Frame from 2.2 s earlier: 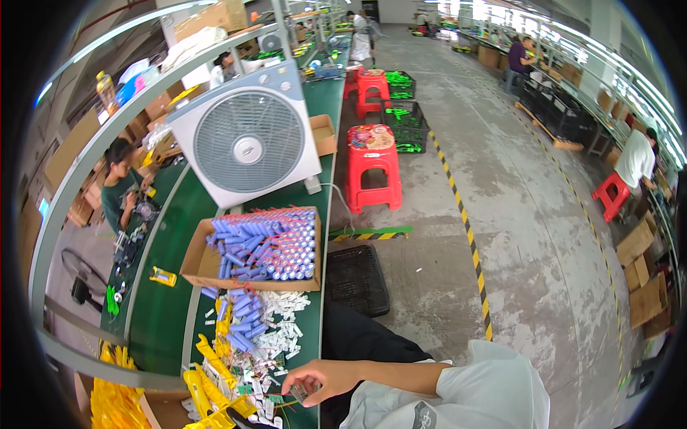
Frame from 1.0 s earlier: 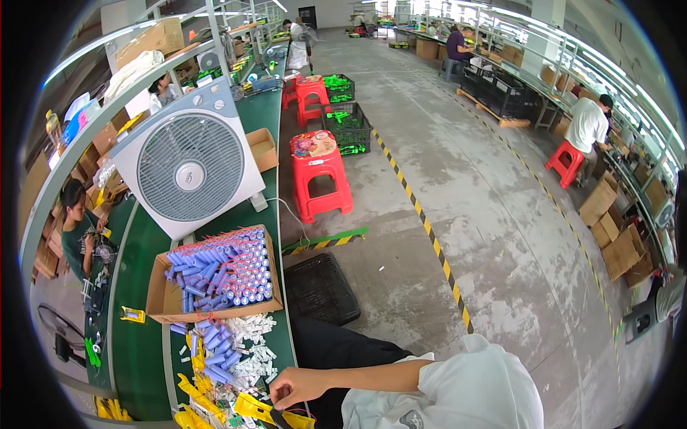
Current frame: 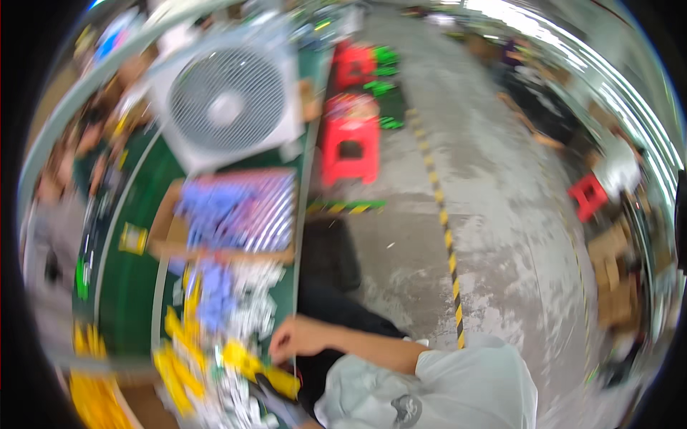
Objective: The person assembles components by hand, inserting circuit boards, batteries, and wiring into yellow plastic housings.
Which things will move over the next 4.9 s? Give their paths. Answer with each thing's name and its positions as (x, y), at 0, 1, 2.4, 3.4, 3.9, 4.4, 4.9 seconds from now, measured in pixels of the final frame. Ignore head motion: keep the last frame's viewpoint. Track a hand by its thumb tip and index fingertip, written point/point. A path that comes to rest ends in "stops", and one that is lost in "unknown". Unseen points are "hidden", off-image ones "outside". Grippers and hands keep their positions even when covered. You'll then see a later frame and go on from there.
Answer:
yellow plastic housing: (261, 370) (272, 355) (253, 368) (298, 373) (285, 366) stops
green circuit board with wires: hidden (261, 344) (246, 367) hidden hidden hidden hidden
small white plastic clip: hidden hidden hidden hidden (270, 323) (271, 321) (276, 338)
left hand: (252, 376)/(254, 364) (257, 358)/(267, 346) (254, 377)/(245, 363) (295, 387)/(285, 382) (290, 386)/(278, 380) (289, 386)/(279, 383) (296, 385)/(281, 381)
right hand: (277, 360)/(276, 357) (265, 342)/(262, 337) (287, 374)/(264, 353) (318, 365)/(297, 356) (300, 355)/(281, 346) (279, 317)/(278, 312) (284, 333)/(283, 329)

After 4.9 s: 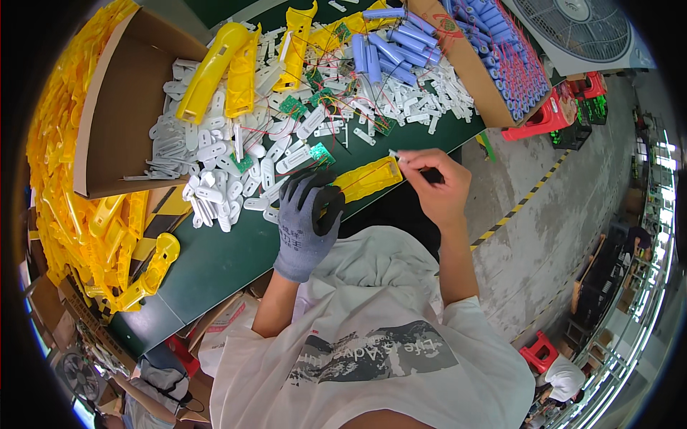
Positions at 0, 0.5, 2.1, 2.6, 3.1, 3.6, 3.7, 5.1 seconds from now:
yellow plastic housing: (356, 183) (356, 183) (355, 184) (297, 219) (269, 224) (277, 215) (279, 216) (275, 212)
green circuit board with wires: hidden hidden (333, 195) (286, 209) (256, 205) (269, 206) (272, 208) (263, 203)
purple cylindrical battery: hidden hidden (371, 179) (319, 229) (278, 249) hidden hidden hidden
left hand: (335, 209)/(335, 193) (336, 206)/(335, 190) (341, 209)/(333, 189) (331, 237)/(261, 201) (255, 210)/(248, 187) (270, 214)/(262, 192) (274, 217)/(262, 192) (266, 208)/(256, 189)
right hand: (406, 160)/(412, 156) (401, 186)/(395, 173) (379, 196)/(365, 178) (335, 255)/(333, 224) (328, 153)/(327, 141) (297, 160)/(290, 147) (299, 162)/(292, 151) (282, 174)/(278, 156)

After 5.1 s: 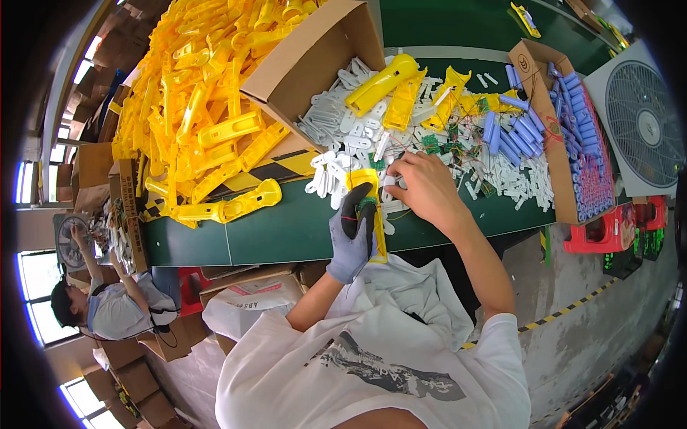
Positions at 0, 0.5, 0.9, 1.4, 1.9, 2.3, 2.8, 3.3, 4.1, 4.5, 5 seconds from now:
yellow plastic housing: (374, 214) (373, 215) (376, 218) (378, 216) (378, 217) (378, 218) (377, 216) (392, 187) (420, 8) (455, 5) (455, 5)
green circuit board with wires: (367, 203) (364, 204) (367, 206) (372, 204) (370, 204) (369, 204) (370, 205) (393, 171) hidden hidden hidden
purple cylindrical battery: hidden hidden hidden hidden hidden hidden hidden hidden (416, 12) (449, 3) (449, 3)
white oval plastic plate: (391, 191) (398, 195) (386, 208) (394, 201) (384, 202) (383, 204) (383, 205) (411, 176) hidden hidden hidden
yellow plastic housing: (382, 85) (382, 85) (382, 85) (382, 85) (382, 85) (382, 85) (382, 85) (382, 85) (382, 85) (382, 85) (398, 78)
left hand: (368, 208)/(367, 190) (365, 208)/(363, 191) (370, 209)/(366, 188) (376, 208)/(371, 186) (374, 206)/(368, 186) (373, 210)/(370, 193) (372, 211)/(372, 196) (402, 178)/(401, 157) outside outside (393, 92)/(378, 61)
right hand: (392, 189)/(396, 174) (402, 195)/(406, 185) (386, 218)/(389, 205) (392, 213)/(391, 193) (385, 215)/(384, 194) (382, 219)/(381, 191) (382, 218)/(382, 193) (411, 211)/(414, 172) (454, 275)/(454, 272) (451, 271)/(451, 269) (471, 283)/(469, 280)

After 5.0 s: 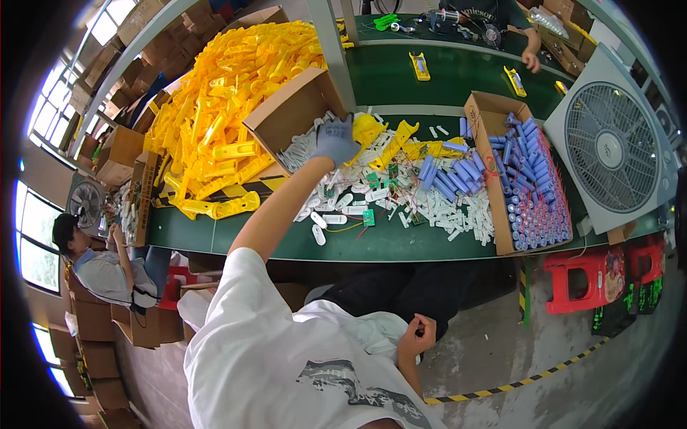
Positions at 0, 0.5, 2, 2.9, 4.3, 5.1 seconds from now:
green circuit board with wires: (368, 218) (368, 218) (386, 278) hidden hidden (353, 279)
yellow plastic housing: (361, 131) (305, 172) (350, 233) (340, 216) (328, 224) (320, 212)
left hand: (358, 142)/(350, 117) (296, 185)/(301, 162) (355, 245)/(364, 224) (348, 229)/(347, 210) (330, 231)/(323, 213) (323, 209)/(324, 198)
right hand: (417, 318)/(415, 315) (397, 251)/(399, 244) (373, 296)/(389, 271) (362, 277)/(367, 278) (373, 272)/(385, 251) (388, 261)/(391, 254)

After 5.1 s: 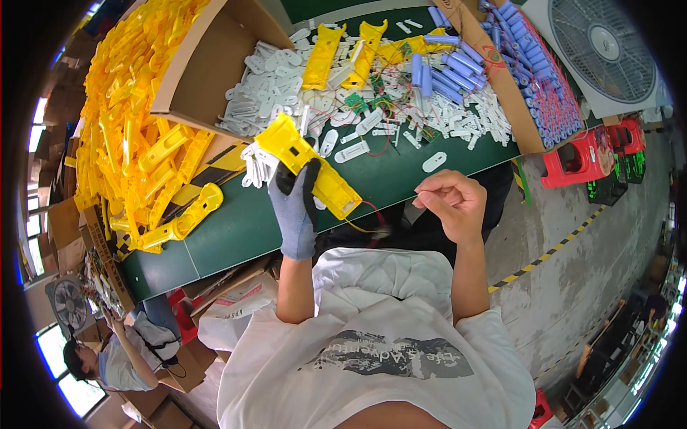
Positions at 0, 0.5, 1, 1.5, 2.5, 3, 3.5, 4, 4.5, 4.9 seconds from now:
green circuit board with wires: (382, 232) (387, 234) (415, 222) (429, 226) (373, 176) stops
yellow plastic housing: (308, 166) (319, 161) (306, 164) (305, 161) (364, 190) (369, 190) stops
left hand: (311, 161)/(304, 146) (318, 156)/(317, 144) (295, 157)/(293, 143) (295, 155)/(295, 145) (335, 166)/(368, 173) (348, 165)/(373, 166) (352, 167)/(375, 170) (365, 177)/(373, 165) (358, 175)/(362, 164) (365, 177)/(373, 170)
right hand: (421, 199)/(423, 189) (373, 250)/(390, 217) (398, 224)/(412, 206) (418, 238)/(433, 194) (381, 183)/(382, 171) (381, 177)/(380, 168) (383, 179)/(382, 170) (377, 174)/(381, 167) (385, 174)/(391, 178) (385, 177)/(389, 186)

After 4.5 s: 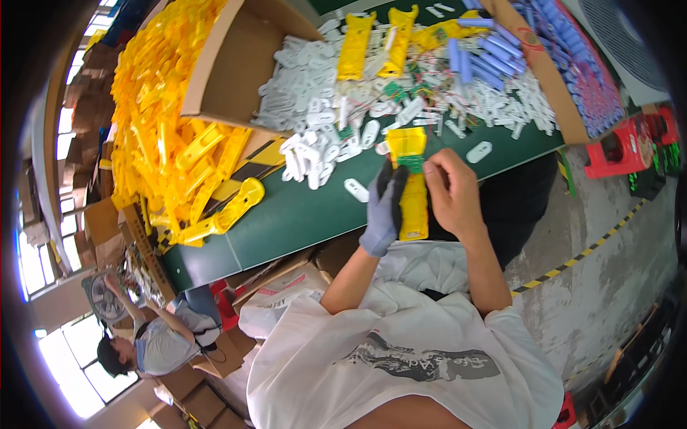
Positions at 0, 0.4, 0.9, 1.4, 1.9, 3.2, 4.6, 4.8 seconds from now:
green circuit board with wires: (411, 164) (413, 168) (417, 170) (416, 170) (410, 172) (382, 156) hidden hidden
yellow plastic housing: (411, 183) (413, 186) (417, 187) (416, 186) (410, 186) (393, 162) (410, 180) (411, 178)
small white plastic clip: hidden hidden hidden hidden hidden (487, 157) (439, 143) (442, 150)
left hand: (399, 167)/(403, 156) (406, 170)/(414, 162) (409, 173)/(415, 166) (404, 175)/(414, 163) (397, 177)/(404, 155) (381, 166)/(370, 154) (401, 195)/(405, 180) (410, 200)/(413, 181)
right hand: (427, 166)/(432, 171) (427, 170)/(431, 179) (430, 171)/(433, 183) (428, 170)/(431, 180) (423, 174)/(428, 182) (485, 161)/(485, 161) (436, 151)/(444, 155) (441, 155)/(448, 154)

